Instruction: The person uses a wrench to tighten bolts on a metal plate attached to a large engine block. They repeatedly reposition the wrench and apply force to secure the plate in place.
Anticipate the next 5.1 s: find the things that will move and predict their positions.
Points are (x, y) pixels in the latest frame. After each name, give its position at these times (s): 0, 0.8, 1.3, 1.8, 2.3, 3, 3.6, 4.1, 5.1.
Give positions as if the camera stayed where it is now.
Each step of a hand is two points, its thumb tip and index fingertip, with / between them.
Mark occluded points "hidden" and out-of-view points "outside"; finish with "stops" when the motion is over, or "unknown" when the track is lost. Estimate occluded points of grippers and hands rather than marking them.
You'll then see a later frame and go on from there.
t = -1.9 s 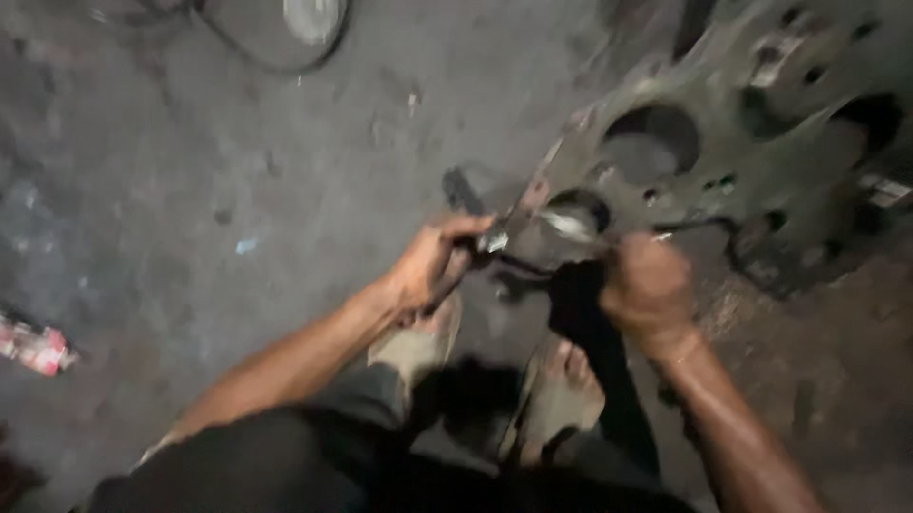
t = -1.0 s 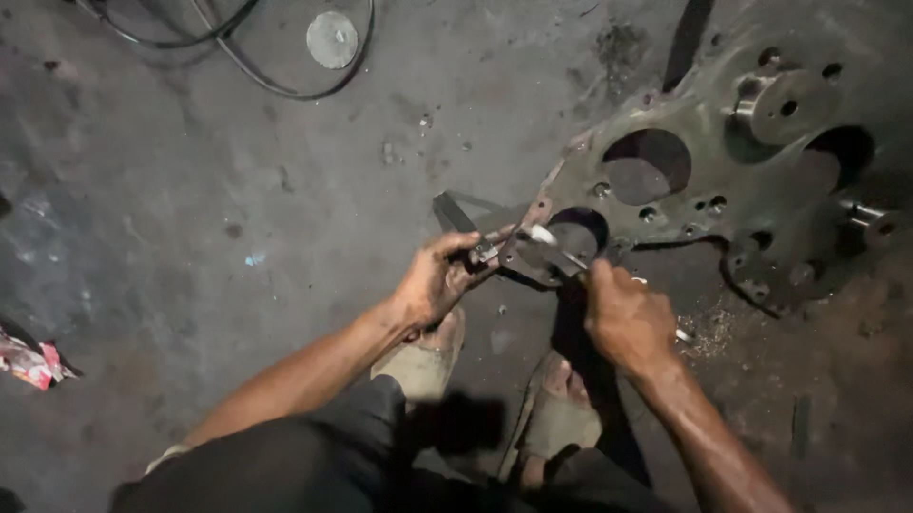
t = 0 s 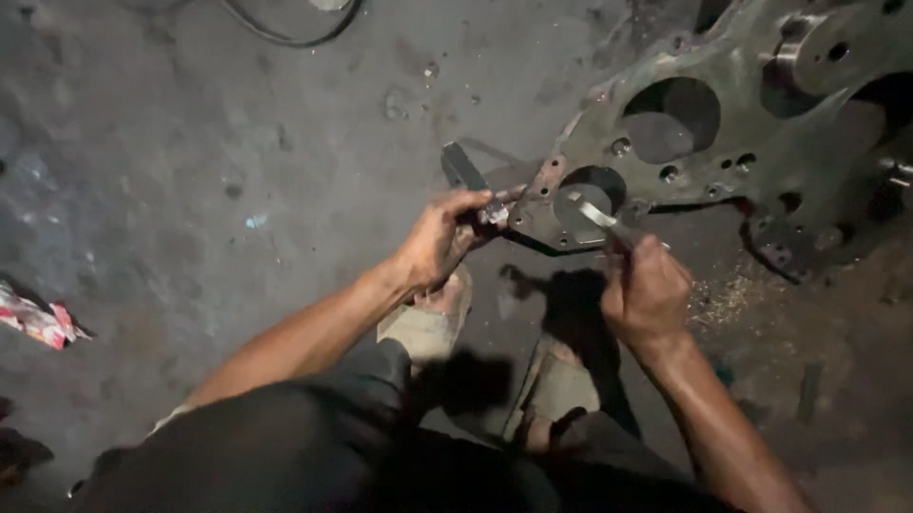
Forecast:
silver open-end wrench: (622, 239) (659, 234) (702, 178) (662, 152) (701, 136) (658, 166) (687, 142) (696, 168) (618, 230)
flat black metal bracket: (466, 174) (599, 101) (591, 118) (590, 131) (599, 127) (585, 136) (595, 132) (560, 114) hidden
left hand: (469, 251)/(484, 222) (580, 124)/(592, 110) (568, 145)/(585, 124) (562, 144)/(579, 131) (559, 147)/(580, 134) (552, 141)/(574, 126) (549, 155)/(569, 139) (570, 145)/(562, 135) (557, 194)/(572, 169)
right hand: (602, 259)/(609, 260) (654, 253)/(646, 250) (687, 193)/(740, 124) (661, 175)/(689, 116) (674, 170)/(690, 141) (664, 180)/(677, 138) (673, 182)/(688, 134) (681, 192)/(711, 144) (603, 270)/(597, 211)

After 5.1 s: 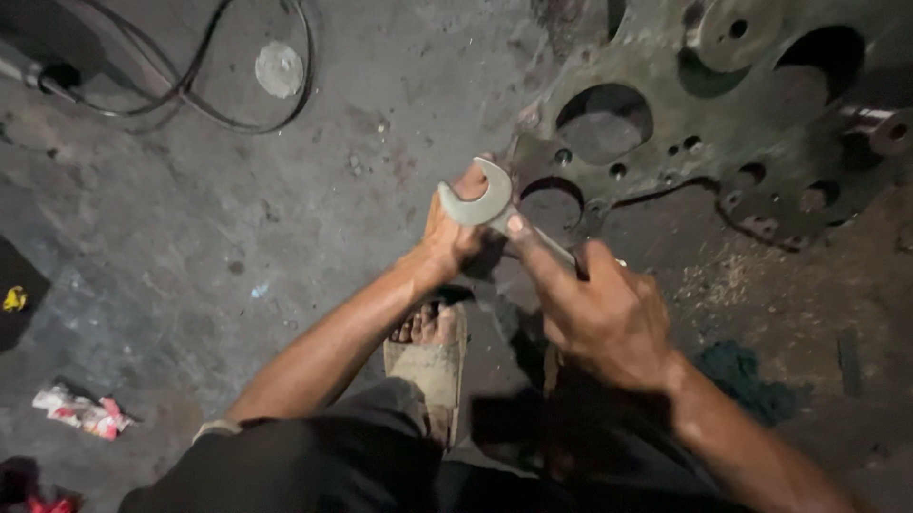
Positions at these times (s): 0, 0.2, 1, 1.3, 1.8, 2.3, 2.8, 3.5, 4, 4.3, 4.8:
silver open-end wrench: (542, 242) (543, 246) (561, 313) (518, 256) (624, 203) (590, 156) (634, 168) (636, 163) (635, 156) (680, 161) (667, 150)
flat black metal bracket: hidden hidden (354, 125) (333, 115) (208, 91) outside (392, 20) (390, 17) (393, 25) (406, 35) (399, 33)
left hand: (503, 214)/(510, 188) (494, 209)/(502, 189) (394, 123)/(405, 156) (375, 106)/(392, 135) (251, 116)/(237, 115) (390, 46)/(381, 28) (406, 72)/(395, 57) (398, 73)/(393, 49) (398, 70)/(395, 50) (409, 91)/(374, 80) (397, 87)/(373, 70)
right hand: (543, 281)/(513, 230) (533, 299)/(507, 228) (552, 332)/(575, 304) (520, 296)/(525, 284) (621, 231)/(643, 231) (615, 183)/(611, 159) (629, 209)/(636, 183) (639, 193)/(656, 166) (636, 184)/(633, 157) (651, 184)/(658, 160) (654, 171)/(659, 150)

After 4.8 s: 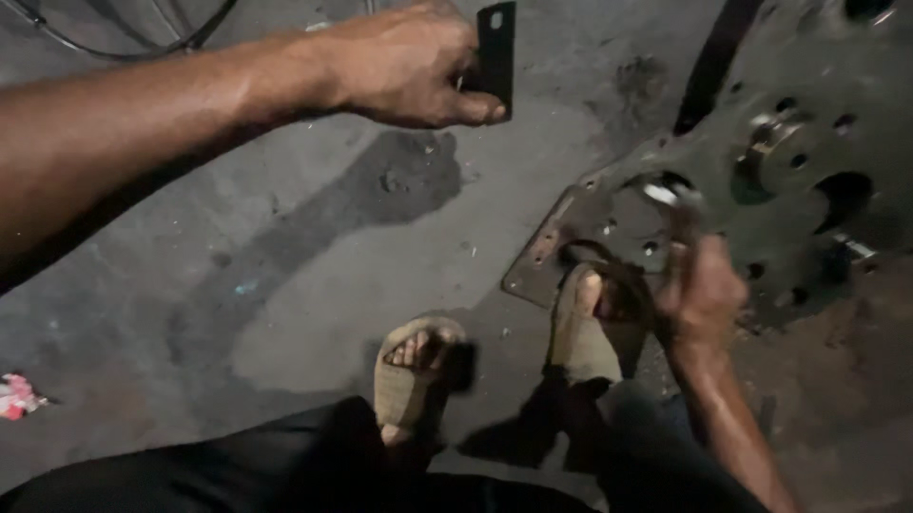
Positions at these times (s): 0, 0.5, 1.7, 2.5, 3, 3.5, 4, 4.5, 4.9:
silver open-end wrench: (683, 228) (664, 222) (648, 217) (643, 250) (671, 236) (661, 215) (648, 210) (774, 192) (696, 211)
flat black metal bracket: (495, 60) (481, 68) (479, 74) (478, 72) (486, 70) (483, 100) (485, 94) (482, 101) (451, 106)
left hand: (480, 111)/(451, 83) (478, 113)/(467, 89) (477, 119)/(458, 96) (475, 124)/(454, 99) (477, 141)/(462, 113) (475, 140)/(458, 116) (493, 121)/(482, 91) (454, 137)/(466, 120) (436, 127)/(438, 102)
right hand: (668, 242)/(676, 226) (668, 230)/(674, 221) (651, 261)/(659, 245) (668, 263)/(669, 251) (668, 264)/(676, 235) (645, 246)/(655, 239) (668, 221)/(666, 204) (729, 225)/(709, 248) (716, 214)/(721, 220)

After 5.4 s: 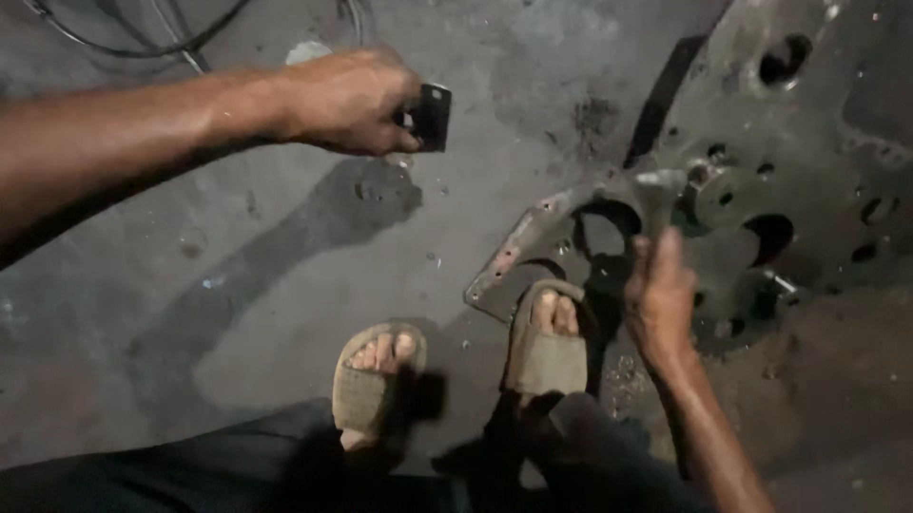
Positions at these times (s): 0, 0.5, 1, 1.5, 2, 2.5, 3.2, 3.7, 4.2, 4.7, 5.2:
silver open-end wrench: (656, 228) (580, 270) (567, 262) (562, 308) (541, 302) (548, 291) (572, 279) (589, 266) (582, 273) (582, 278) (498, 267)
flat black metal bracket: (432, 118) (449, 101) (446, 121) (448, 113) (453, 100) (457, 125) (452, 114) (436, 245) (458, 265) (463, 268) (470, 286)
left hand: (409, 142)/(410, 124) (416, 131)/(413, 118) (421, 142)/(418, 125) (420, 141)/(421, 124) (418, 137)/(419, 118) (421, 141)/(422, 121) (434, 154)/(437, 131) (458, 254)/(460, 257) (474, 264)/(471, 289) (481, 269)/(485, 268) (470, 294)/(470, 270)
right hand: (643, 265)/(655, 245) (605, 282)/(595, 274) (588, 277)/(581, 280) (577, 313)/(571, 283) (579, 321)/(561, 294) (581, 311)/(569, 282) (580, 319)/(577, 288) (582, 285)/(598, 293) (575, 288)/(582, 298) (578, 296)/(580, 301) (542, 304)/(471, 275)

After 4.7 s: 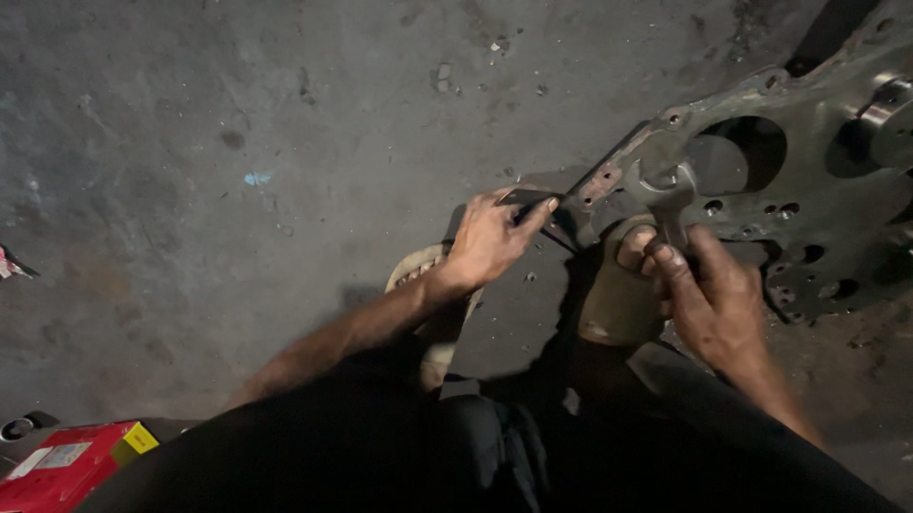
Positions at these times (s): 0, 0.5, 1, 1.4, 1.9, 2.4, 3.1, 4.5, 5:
silver open-end wrench: (675, 235) (585, 210) (546, 231) (534, 248) (539, 242) (590, 256) (564, 269) (566, 270) (580, 255)
flat black metal bracket: (528, 201) (527, 220) (531, 192) (529, 211) (525, 206) (519, 214) (533, 212) (536, 211) (553, 214)
left hand: (551, 205)/(552, 204) (524, 230)/(530, 202) (537, 230)/(538, 196) (541, 239)/(542, 195) (496, 222)/(525, 181) (542, 234)/(542, 196) (539, 233)/(551, 203) (535, 241)/(553, 223) (544, 238)/(560, 212)
right hand: (665, 256)/(663, 261) (629, 263)/(551, 215) (593, 303)/(517, 228) (586, 307)/(513, 239) (576, 324)/(528, 250) (664, 326)/(598, 257) (643, 317)/(578, 292) (621, 330)/(584, 299) (639, 321)/(580, 292)

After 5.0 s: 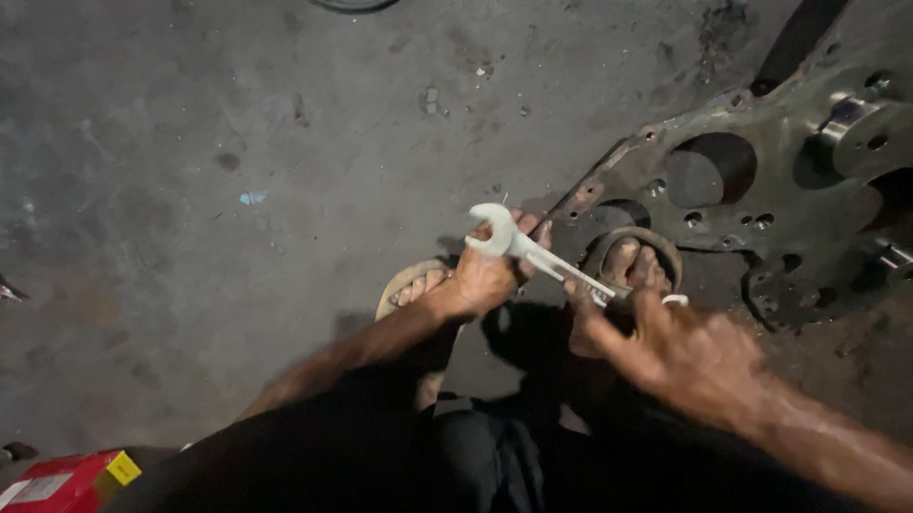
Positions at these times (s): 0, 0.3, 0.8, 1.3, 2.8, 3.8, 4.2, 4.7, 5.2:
silver open-end wrench: (562, 271) (550, 277) (553, 260) (542, 270) (540, 273) (527, 300) (531, 322) (540, 304) (552, 282)
left hand: (529, 255)/(543, 229) (529, 257)/(546, 223) (530, 246)/(544, 222) (533, 259)/(547, 231) (544, 225)/(536, 221) (545, 221)/(527, 229) (549, 221)/(536, 224) (550, 224)/(539, 223) (550, 230)/(542, 222)
right hand: (623, 333)/(564, 307) (625, 336)/(559, 303) (619, 339)/(569, 314) (594, 340)/(568, 313) (604, 338)/(569, 316) (603, 344)/(574, 337) (615, 342)/(572, 327) (628, 347)/(572, 334) (642, 345)/(572, 335)

